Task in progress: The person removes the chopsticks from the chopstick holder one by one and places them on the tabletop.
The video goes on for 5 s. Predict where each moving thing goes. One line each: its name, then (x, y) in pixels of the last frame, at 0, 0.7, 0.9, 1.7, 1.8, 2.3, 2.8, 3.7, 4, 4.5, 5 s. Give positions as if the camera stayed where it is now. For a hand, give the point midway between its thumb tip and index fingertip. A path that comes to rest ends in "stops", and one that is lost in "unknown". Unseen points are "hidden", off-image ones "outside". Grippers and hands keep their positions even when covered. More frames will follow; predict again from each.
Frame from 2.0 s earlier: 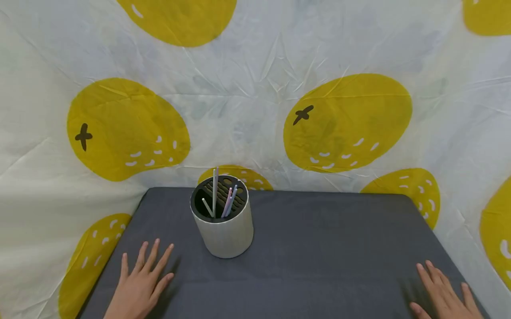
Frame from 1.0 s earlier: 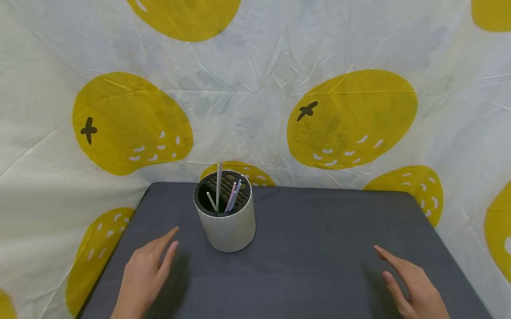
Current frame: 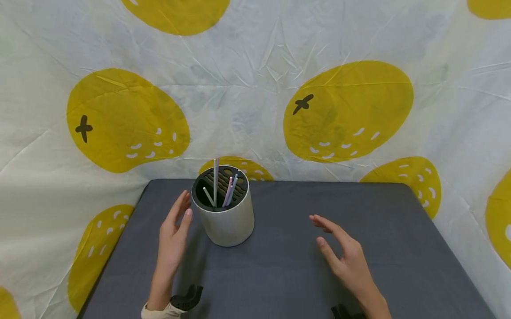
light blue chopstick: (232, 191) (232, 191) (232, 191) (232, 191) (232, 191) (232, 191) (234, 190) (268, 174) (297, 166) (299, 186) (290, 207)
right hand: (322, 230) (286, 217) (274, 216) (242, 207) (240, 205) (232, 204) (235, 201) (271, 172) (303, 162) (310, 172) (299, 190)

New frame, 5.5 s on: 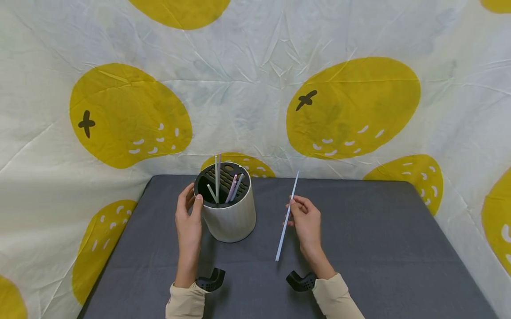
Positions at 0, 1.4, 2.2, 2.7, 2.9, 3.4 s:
light blue chopstick: (287, 215) (273, 240) stops
right hand: (295, 201) (277, 224) (277, 225) (277, 207) (272, 202) (251, 199)

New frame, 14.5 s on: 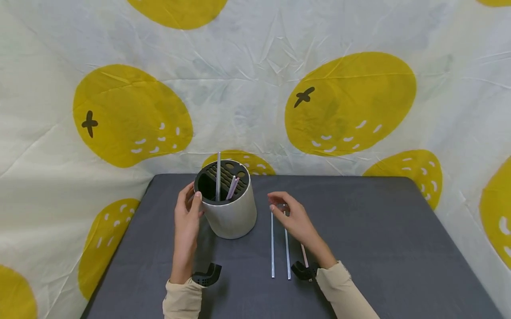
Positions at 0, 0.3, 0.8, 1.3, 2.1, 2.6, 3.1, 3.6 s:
pink chopstick: (234, 189) (234, 189) (234, 189) (233, 188) (242, 178) (278, 168) (293, 186) (305, 212)
right hand: (274, 202) (260, 194) (241, 196) (237, 196) (244, 182) (286, 162) (306, 172) (310, 192)

